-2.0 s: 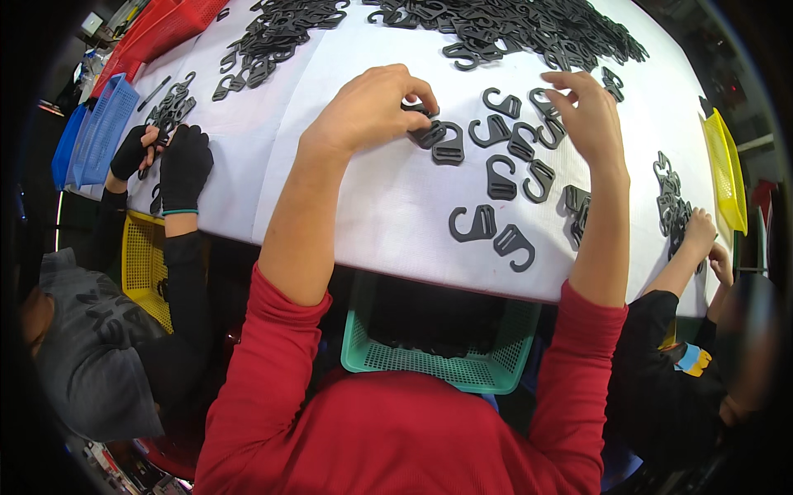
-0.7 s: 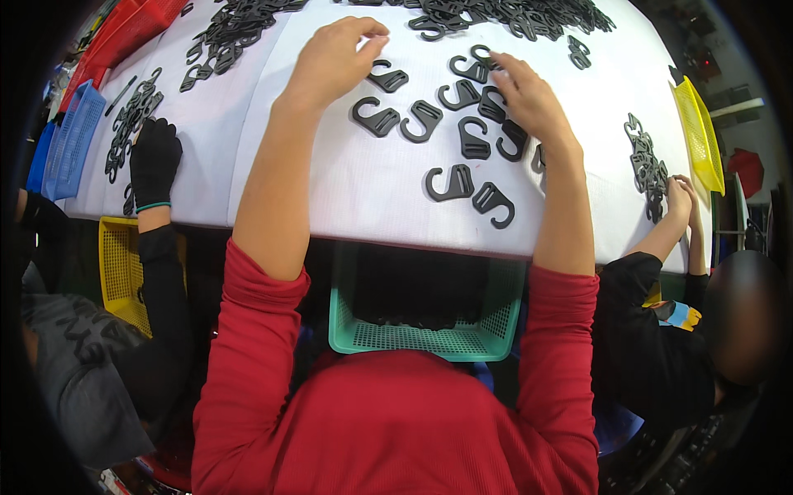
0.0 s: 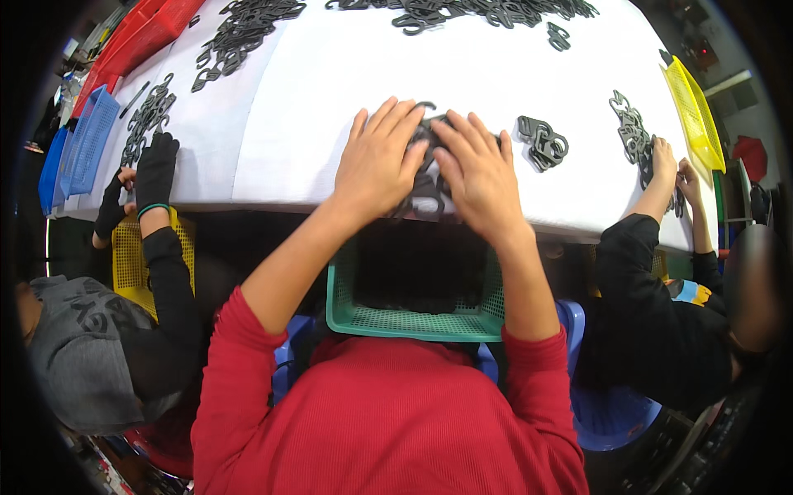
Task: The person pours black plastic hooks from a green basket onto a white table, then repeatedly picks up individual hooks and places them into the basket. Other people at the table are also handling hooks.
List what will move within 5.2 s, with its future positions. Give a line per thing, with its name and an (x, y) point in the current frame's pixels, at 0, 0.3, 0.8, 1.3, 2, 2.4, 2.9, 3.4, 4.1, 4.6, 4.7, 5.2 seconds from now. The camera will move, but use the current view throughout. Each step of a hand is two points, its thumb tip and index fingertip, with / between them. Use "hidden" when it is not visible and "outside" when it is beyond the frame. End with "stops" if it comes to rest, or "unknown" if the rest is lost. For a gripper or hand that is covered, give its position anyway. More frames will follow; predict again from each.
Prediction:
black plastic hook: hidden hidden hidden hidden (369, 101) (369, 101) (369, 101) (383, 135) (371, 114) hidden hidden hidden
left hand: (417, 144)/(419, 111) (410, 232)/(428, 203) (393, 153)/(408, 125) (418, 116)/(413, 96) (414, 141)/(419, 122) (338, 89)/(344, 81) (339, 97)/(344, 84) (396, 120)/(393, 101) (343, 79)/(349, 70) (337, 52)/(342, 49) (341, 27)/(337, 23) outside
right hand: (434, 156)/(437, 125) (441, 250)/(442, 214) (504, 143)/(508, 112) (435, 150)/(442, 124) (478, 157)/(481, 136) (480, 157)/(488, 134) (490, 113)/(486, 111) (489, 113)/(485, 104) (392, 151)/(394, 102) (416, 277)/(404, 236) (455, 171)/(448, 135) (473, 3)/outside

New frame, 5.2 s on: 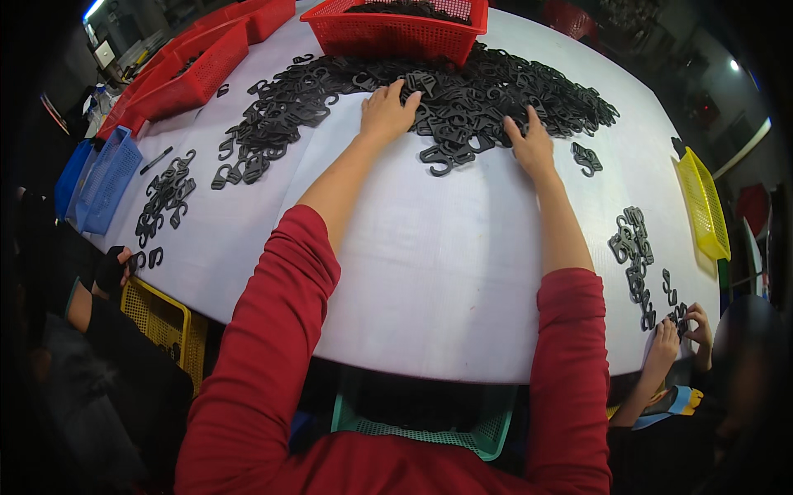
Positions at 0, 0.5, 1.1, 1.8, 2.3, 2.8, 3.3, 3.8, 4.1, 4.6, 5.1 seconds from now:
bunch of black plastic hooks: (458, 126) (446, 190) (447, 244) (431, 231) stops
black plastic hook: hidden hidden hidden (489, 288) (500, 331) (497, 340) stops
black plastic hook: hidden hidden hidden hidden (541, 284) (541, 284) (505, 298) (360, 390) (367, 397) (418, 375) (527, 317)
left hand: (416, 96)/(397, 83) (435, 171)/(430, 147) (384, 262)/(392, 242) (452, 312)/(461, 288) (460, 301)/(468, 282) (468, 286)/(473, 269) (421, 312)/(433, 275) (262, 322)/(302, 234) (184, 300)/(222, 218) (388, 366)/(411, 331) (368, 298)/(385, 261)
right hand: (502, 120)/(526, 108) (442, 176)/(456, 147) (516, 301)/(523, 276) (478, 327)/(488, 301) (489, 358)/(496, 337) (543, 317)/(549, 299) (507, 301)/(508, 293) (363, 391)/(360, 372) (368, 400)/(365, 381) (412, 377)/(421, 353) (514, 314)/(523, 296)

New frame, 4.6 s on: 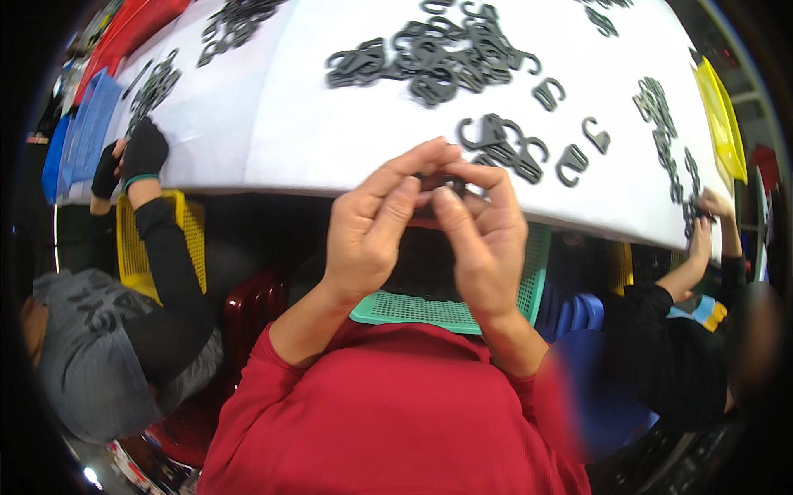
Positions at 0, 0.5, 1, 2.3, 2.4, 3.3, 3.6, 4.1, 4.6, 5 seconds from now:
black plastic hook: (479, 179) (479, 179) (479, 179) (479, 179) (479, 179) (469, 206) hidden hidden hidden hidden
black plastic hook: (446, 186) (562, 136) (552, 133) (552, 133) (552, 133) hidden hidden hidden hidden hidden
black plastic hook: hidden hidden hidden hidden hidden hidden hidden (501, 135) (499, 156) (543, 164)
black plastic hook: hidden hidden hidden hidden hidden hidden hidden (468, 144) (454, 168) (445, 165)
left hand: (407, 178)/(432, 137) (377, 93)/(394, 63) (391, 108)/(405, 82) (371, 129)/(386, 112) (366, 132)/(381, 115) (458, 235)/(469, 185) (432, 194)/(450, 166) (471, 152)/(487, 102) (437, 187)/(452, 145) (443, 191)/(454, 136)
right hand: (437, 195)/(445, 168) (546, 136)/(555, 117) (572, 183)/(585, 161) (574, 152)/(573, 133) (605, 146)/(606, 124) (494, 220)/(505, 169) (489, 264)/(491, 235) (510, 151)/(520, 112) (524, 176)/(527, 149) (562, 165)/(562, 148)

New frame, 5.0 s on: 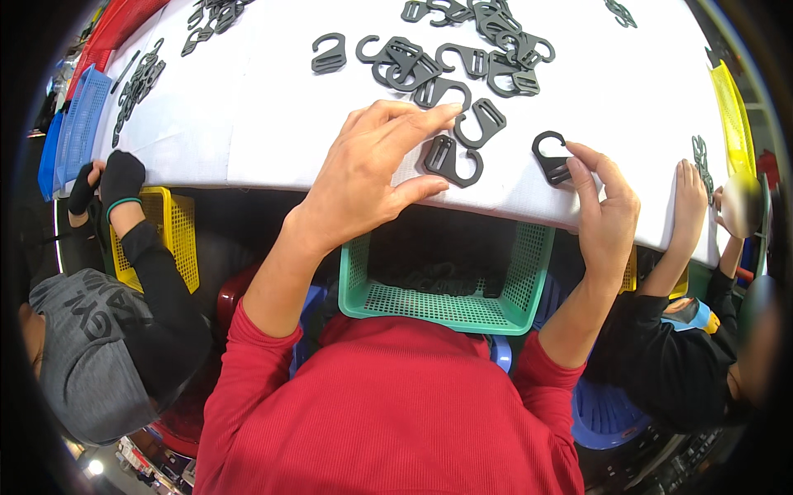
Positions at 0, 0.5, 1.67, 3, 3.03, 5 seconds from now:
black plastic hook: (451, 161) (451, 161) (437, 198) hidden hidden hidden
left hand: (443, 186)/(456, 126) (406, 115)/(410, 87) (379, 73)/(386, 61) (336, 68)/(332, 50) (334, 61)/(331, 42) outside
right hand: (573, 162)/(575, 144) (473, 122)/(473, 95) (440, 222)/(440, 175) (475, 66)/(436, 43) (480, 68)/(442, 43) outside

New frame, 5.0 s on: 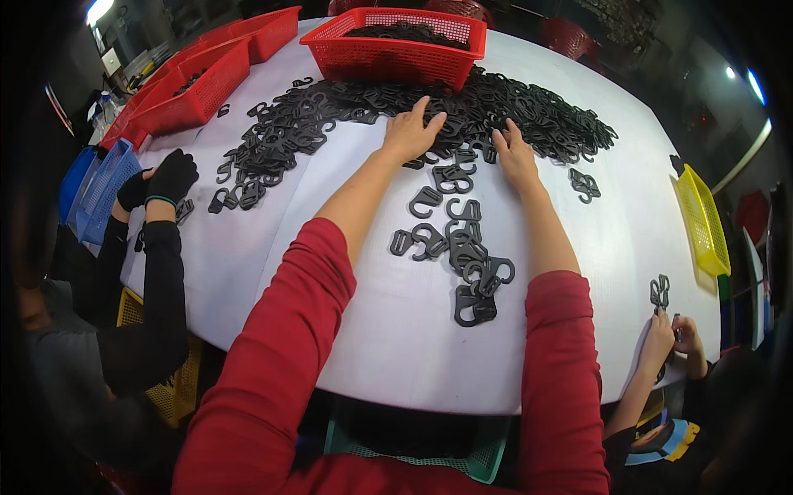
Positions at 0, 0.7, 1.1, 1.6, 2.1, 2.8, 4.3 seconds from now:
bunch of black plastic hooks: (465, 134) (452, 253) (456, 261) stops
black plastic hook: hidden (391, 318) (410, 370) (408, 386) hidden hidden hidden
black plastic hook: hidden hidden (472, 328) (490, 371) (491, 377) hidden hidden
left hand: (443, 119)/(423, 100) (393, 220)/(402, 221) (416, 372)/(421, 350) (441, 334)/(451, 314) (381, 348)/(391, 326) (371, 325)/(375, 300) (333, 315)/(333, 301)
right hand: (492, 133)/(505, 122) (511, 244)/(512, 237) (482, 340)/(486, 322) (504, 365)/(505, 355) (479, 367)/(485, 353) (439, 337)/(440, 319) (435, 376)/(439, 353)

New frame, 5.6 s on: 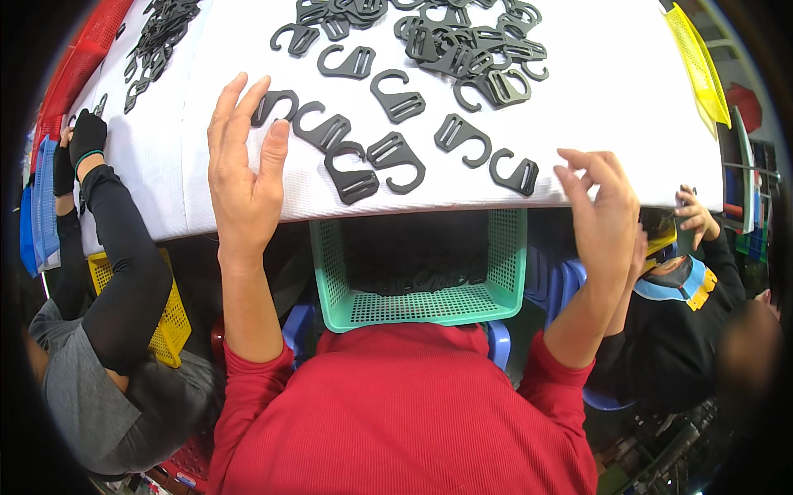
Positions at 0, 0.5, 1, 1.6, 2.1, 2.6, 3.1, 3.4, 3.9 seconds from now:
bunch of black plastic hooks: (446, 40) (446, 40) (446, 40) (425, 18) (412, 3) stops
black plastic hook: (514, 172) (473, 156) (475, 165) hidden hidden hidden hidden hidden hidden
black plastic hook: (352, 174) (352, 174) (423, 197) hidden hidden hidden hidden hidden hidden
black plastic hook: hidden hidden hidden hidden (421, 63) (377, 131) stops
black plastic hook: hidden hidden hidden hidden hidden (415, 71) (342, 79) (347, 78) (346, 89)
black plastic hook: hidden hidden hidden hidden hidden hidden (439, 58) (458, 66) (440, 133)
left hand: (283, 122)/(268, 83) (375, 129)/(366, 63) (430, 223)/(444, 154) (406, 36)/(412, 11) (426, 35)/(428, 26) (407, 35)/(409, 28) (344, 47)/(351, 34) (354, 69)/(355, 47) (347, 102)/(353, 60)
right hand: (559, 169)/(563, 153) (467, 169)/(468, 133) (474, 200)/(466, 172) (448, 67)/(456, 32) (447, 96)/(433, 70) (419, 125)/(418, 98) (436, 67)/(445, 27) (448, 41)/(455, 34) (501, 93)/(511, 67)

